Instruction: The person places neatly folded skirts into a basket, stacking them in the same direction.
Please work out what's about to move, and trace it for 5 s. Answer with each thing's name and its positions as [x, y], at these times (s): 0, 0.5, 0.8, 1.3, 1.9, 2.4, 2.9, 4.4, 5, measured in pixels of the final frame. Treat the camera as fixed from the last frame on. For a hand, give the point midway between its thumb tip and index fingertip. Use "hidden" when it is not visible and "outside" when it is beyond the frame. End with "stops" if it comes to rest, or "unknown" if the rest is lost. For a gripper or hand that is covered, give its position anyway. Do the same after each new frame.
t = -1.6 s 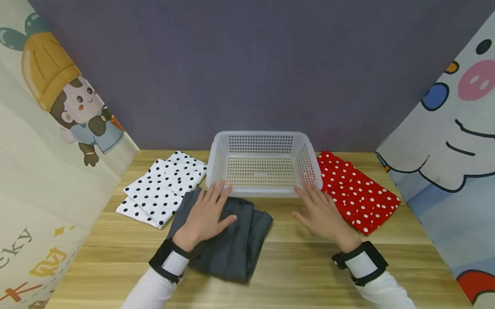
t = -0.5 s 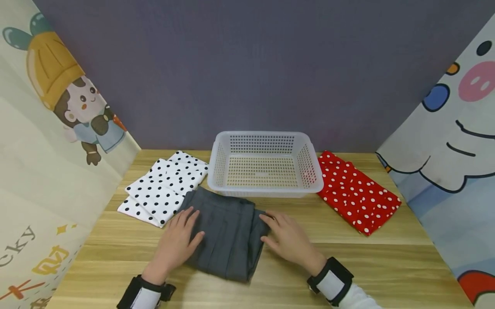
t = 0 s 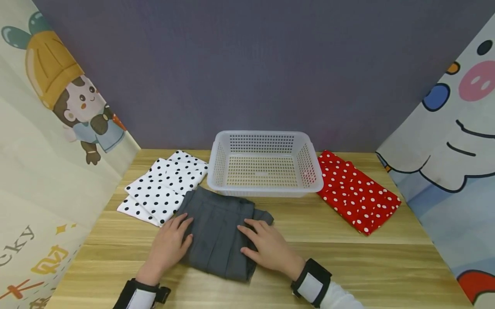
dark gray pleated skirt: [220, 233] [220, 234] [225, 235] [238, 237] [255, 238] [263, 238] stops
left hand: [192, 228] [194, 232] [199, 235] [210, 240] [229, 244] [239, 245] [241, 241] [234, 231] [234, 229]
right hand: [241, 240] [241, 245] [246, 245] [263, 244] [281, 244] [290, 243] [293, 242] [303, 229] [300, 227]

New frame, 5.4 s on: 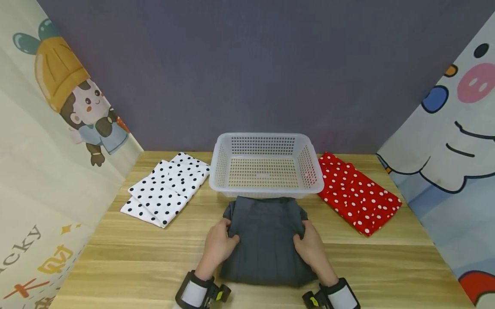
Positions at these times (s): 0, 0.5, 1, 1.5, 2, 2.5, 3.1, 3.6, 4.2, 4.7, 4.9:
dark gray pleated skirt: [266, 239] [269, 240] [270, 218] [269, 196] [268, 176] [268, 161] [267, 154] [267, 158] [265, 163] stops
left hand: [235, 232] [235, 234] [237, 214] [237, 191] [236, 168] [237, 153] [239, 144] [244, 151] [243, 158] [244, 162] [243, 164]
right hand: [303, 230] [310, 232] [311, 212] [307, 188] [304, 165] [303, 149] [299, 143] [298, 148] [292, 154] [292, 158] [291, 161]

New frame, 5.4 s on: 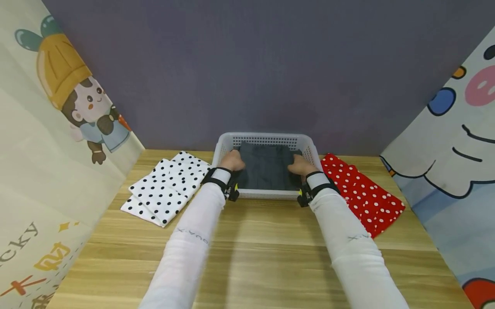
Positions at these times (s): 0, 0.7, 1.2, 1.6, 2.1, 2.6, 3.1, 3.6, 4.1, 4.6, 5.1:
red polka-dot skirt: [360, 196] [360, 196] [360, 196] [360, 196] [360, 196] [360, 196] [359, 196] [361, 196] [364, 204] [366, 216] [366, 227]
left hand: [242, 165] [247, 163] [240, 183] [236, 202] [234, 220] [235, 230] [238, 232] [241, 233] [242, 234] [256, 237] [272, 243]
right hand: [296, 160] [290, 167] [299, 186] [307, 206] [311, 218] [332, 205] [342, 195] [345, 200] [352, 209] [358, 223] [359, 234]

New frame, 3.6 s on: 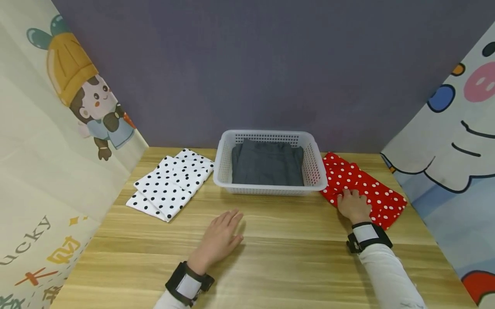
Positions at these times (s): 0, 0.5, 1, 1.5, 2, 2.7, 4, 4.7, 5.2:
red polka-dot skirt: [361, 192] [364, 200] [366, 211] [366, 222] [363, 231] [353, 240] [307, 237] [287, 236] [273, 231]
left hand: [243, 227] [245, 228] [259, 232] [274, 237] [293, 242] [316, 254] [281, 253] [258, 250] [244, 241]
right hand: [346, 196] [353, 205] [358, 219] [360, 228] [356, 242] [347, 252] [345, 244] [328, 246] [310, 238]

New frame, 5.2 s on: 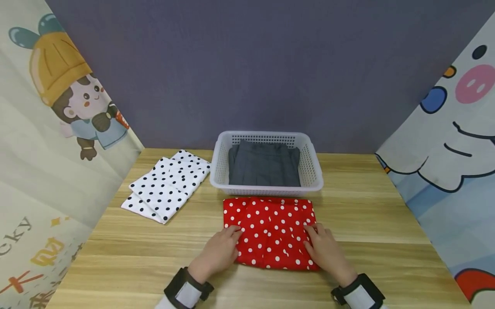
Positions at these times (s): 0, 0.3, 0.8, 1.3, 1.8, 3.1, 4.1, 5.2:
red polka-dot skirt: [270, 232] [264, 230] [265, 230] [265, 230] [264, 229] [264, 230] [267, 236] [268, 197]
left hand: [241, 242] [235, 240] [235, 235] [231, 224] [229, 224] [229, 228] [229, 233] [232, 194]
right hand: [307, 238] [301, 237] [300, 232] [305, 223] [305, 223] [302, 222] [311, 229] [311, 190]

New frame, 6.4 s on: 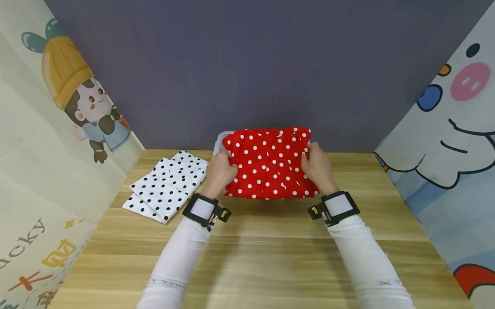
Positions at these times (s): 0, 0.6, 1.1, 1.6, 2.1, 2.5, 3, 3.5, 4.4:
red polka-dot skirt: [268, 163] [267, 151] [267, 153] [266, 157] [266, 160] [265, 162] stops
left hand: [234, 162] [233, 151] [236, 151] [237, 154] [238, 156] [238, 156] [236, 166] [236, 166] [231, 182]
right hand: [308, 152] [307, 139] [304, 142] [300, 147] [297, 151] [294, 155] [296, 159] [293, 160] [297, 180]

